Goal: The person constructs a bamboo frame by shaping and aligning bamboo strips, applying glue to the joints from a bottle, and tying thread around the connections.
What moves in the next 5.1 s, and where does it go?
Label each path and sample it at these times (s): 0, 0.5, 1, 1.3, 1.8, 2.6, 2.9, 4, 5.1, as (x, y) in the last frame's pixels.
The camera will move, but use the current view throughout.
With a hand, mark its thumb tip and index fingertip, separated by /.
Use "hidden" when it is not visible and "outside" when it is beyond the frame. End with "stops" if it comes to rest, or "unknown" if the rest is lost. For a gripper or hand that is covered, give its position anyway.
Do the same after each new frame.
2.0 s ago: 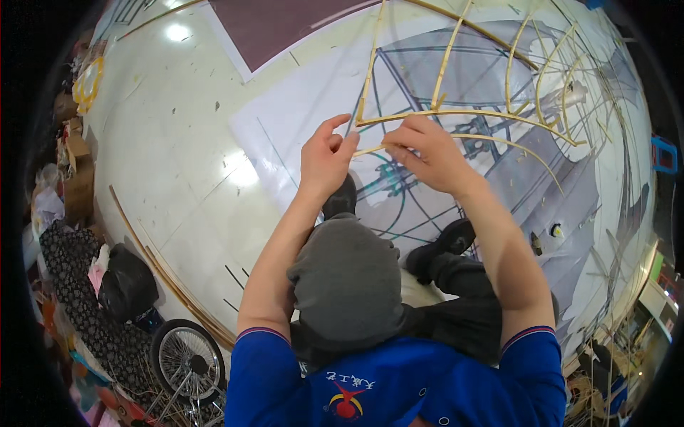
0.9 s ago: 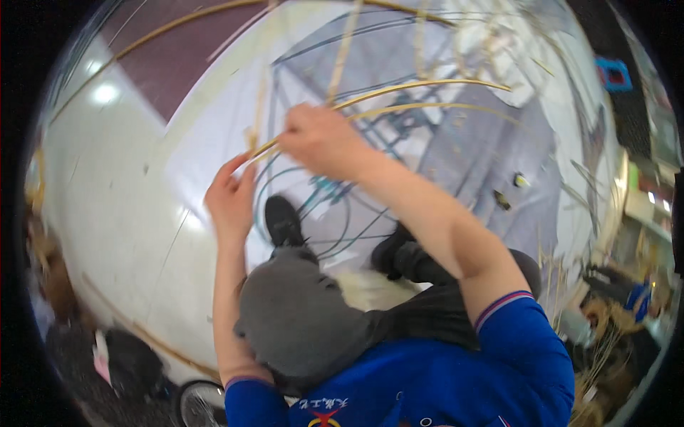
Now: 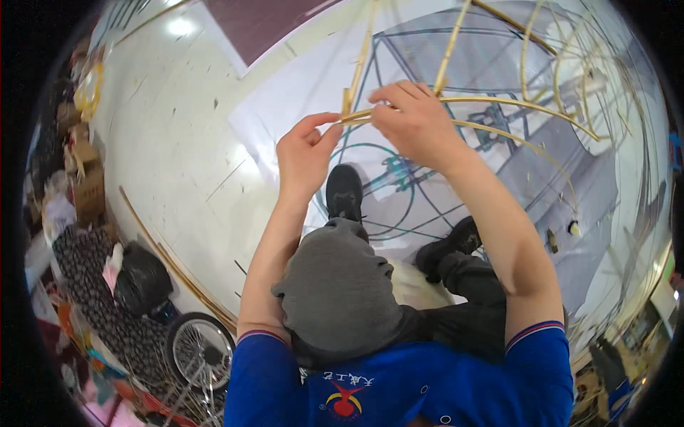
curved bamboo strip: (481, 127) (474, 100) (477, 108) (481, 103) (466, 100) (462, 97) (458, 95) (453, 103) (455, 105)
ribbed bamboo frame: (492, 69) (459, 61) (462, 63) (460, 64) (451, 60) (445, 57) (444, 55) (445, 62) (439, 65)
left hand: (338, 129)/(335, 120) (331, 128)/(329, 121) (335, 131)/(332, 127) (341, 132)/(338, 129) (335, 125)/(330, 124) (330, 123)/(330, 118) (329, 121)/(332, 117) (352, 129)/(362, 132) (333, 130)/(333, 129)
right hand: (382, 122)/(385, 118) (372, 116)/(377, 109) (368, 120)/(372, 113) (370, 119)/(365, 111) (366, 113)/(362, 108) (370, 109)/(364, 104) (372, 108)/(365, 103) (374, 113)/(366, 109) (373, 116)/(364, 114)

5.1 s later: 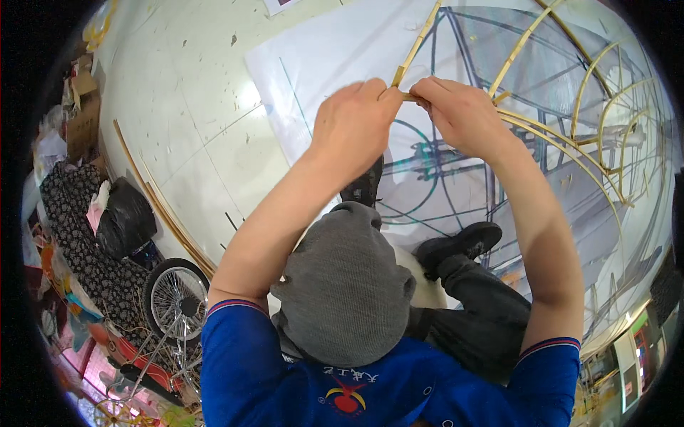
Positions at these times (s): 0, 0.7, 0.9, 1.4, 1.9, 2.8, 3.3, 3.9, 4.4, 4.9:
curved bamboo strip: (529, 128) (531, 139) (529, 139) (530, 138) (529, 138) (529, 135) (530, 134) (528, 134) (526, 131) (538, 139)
ribbed bamboo frame: (537, 85) (540, 101) (537, 101) (536, 100) (534, 98) (536, 94) (536, 94) (532, 90) (533, 92) (547, 105)
thin binding thread: hidden (404, 99) (386, 85) (388, 110) (396, 109) (401, 106) (401, 105) (400, 103) (408, 107) (412, 109)
left hand: (384, 104)/(384, 104) (406, 82)/(404, 79) (399, 85)/(395, 87) (384, 105)/(387, 102) (391, 119)/(388, 107) (394, 114)/(387, 104) (398, 113)/(397, 108) (395, 112)/(390, 108) (406, 119)/(415, 126) (400, 130)/(408, 126)
right hand: (433, 103)/(424, 97) (430, 119)/(418, 110) (429, 121)/(417, 111) (434, 118)/(426, 109) (436, 116)/(425, 106) (427, 116)/(425, 105) (430, 115)/(427, 105) (432, 111)/(428, 100) (435, 110)/(430, 99) (445, 120)/(432, 107)

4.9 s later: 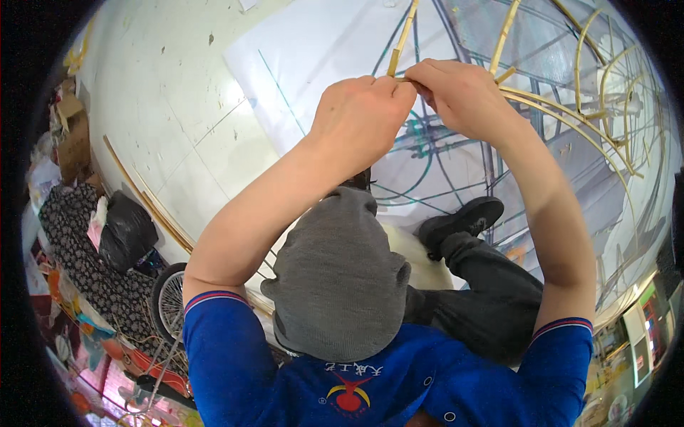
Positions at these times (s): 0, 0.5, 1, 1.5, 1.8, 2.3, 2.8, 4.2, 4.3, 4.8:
curved bamboo strip: (534, 106) (549, 119) (548, 123) (545, 124) (535, 124) (525, 106) (524, 105) (507, 88) stops
ribbed bamboo frame: (540, 69) (548, 81) (548, 86) (547, 89) (540, 86) (529, 65) (523, 58) (515, 52) stops
thin binding thread: (397, 84) (401, 86) (406, 88) (389, 104) (398, 108) (395, 87) (402, 87) (360, 67) (357, 67) (364, 70)
left hand: (386, 106)/(393, 101) (405, 83)/(404, 80) (407, 65)/(401, 62) (380, 103)/(381, 104) (391, 112)/(392, 112) (392, 91)/(398, 93) (396, 96)/(400, 99) (361, 79)/(355, 84) (362, 77)/(355, 82) (359, 74)/(366, 86)
right hand: (433, 92)/(418, 80) (426, 100)/(419, 88) (426, 111)/(424, 104) (432, 116)/(422, 102) (433, 115)/(413, 101) (427, 93)/(408, 79) (430, 94)/(412, 80) (395, 75)/(374, 63) stops

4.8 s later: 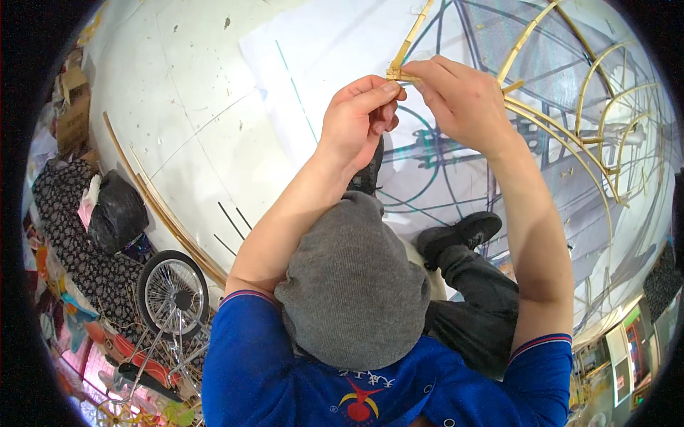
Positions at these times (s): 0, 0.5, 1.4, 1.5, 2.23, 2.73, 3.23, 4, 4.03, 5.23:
curved bamboo strip: (529, 117) (533, 122) (543, 139) (539, 136) (526, 130) (542, 150) (534, 144) (499, 131) (498, 130) (502, 107)
ribbed bamboo frame: (542, 85) (550, 87) (571, 98) (568, 94) (544, 74) (545, 65) (557, 55) (518, 22) (516, 20) (566, 76)
small white glue bottle: (568, 256) (568, 256) (568, 256) (568, 256) (568, 256) (568, 256) (568, 256) (559, 254) (559, 255) (590, 194)
left hand: (389, 82)/(394, 95) (406, 87)/(404, 98) (401, 87)/(401, 91) (405, 83)/(406, 91) (373, 73)/(373, 76) (365, 58)/(367, 69) (352, 44)/(351, 58) (332, 38)/(332, 54) (330, 38)/(330, 54) (409, 72)/(410, 81)
right hand: (423, 84)/(411, 73) (434, 88)/(430, 78) (432, 91)/(438, 84) (435, 89)/(438, 81) (610, 235)/(619, 230) (508, 289)/(507, 290) (532, 266)/(530, 267) (557, 249)/(552, 254) (557, 248)/(552, 253) (578, 199)/(586, 182)

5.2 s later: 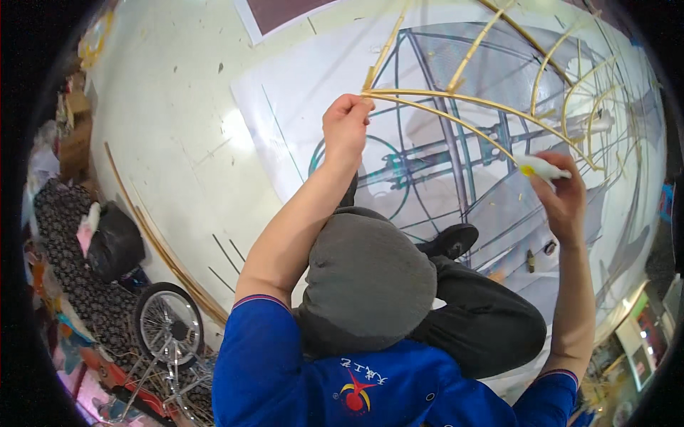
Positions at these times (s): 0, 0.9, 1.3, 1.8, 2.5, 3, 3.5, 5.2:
curved bamboo strip: (449, 116) (455, 103) stops
ribbed bamboo frame: (500, 75) (476, 71) stops
small white glue bottle: (541, 169) (398, 105) (399, 102) (395, 102) (395, 101) (399, 103) stops
left hand: (367, 101)/(368, 108) (381, 105)/(382, 113) stops
right hand: (533, 179)/(538, 162) (410, 115)/(415, 104) (410, 112)/(416, 101) (409, 110)/(412, 100) (410, 109)/(410, 98) (412, 111)/(415, 100) stops

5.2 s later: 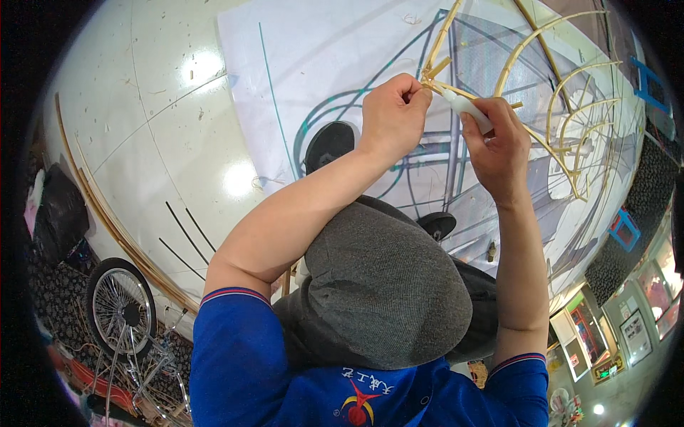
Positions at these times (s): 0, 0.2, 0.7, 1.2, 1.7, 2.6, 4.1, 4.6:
curved bamboo strip: (478, 104) (478, 103) (478, 103) (480, 105) (475, 122) (534, 224) stops
ribbed bamboo frame: (529, 96) (529, 95) (530, 96) (530, 97) (545, 106) (612, 201) stops
small white glue bottle: (466, 108) (465, 107) (468, 109) (471, 110) (535, 223) (541, 295) (544, 323) (527, 297)
left hand: (427, 92)/(421, 103) (428, 93)/(422, 104) (428, 93)/(423, 102) (428, 94)/(422, 103) (416, 93)/(407, 95) (327, 139)/(315, 136) unknown

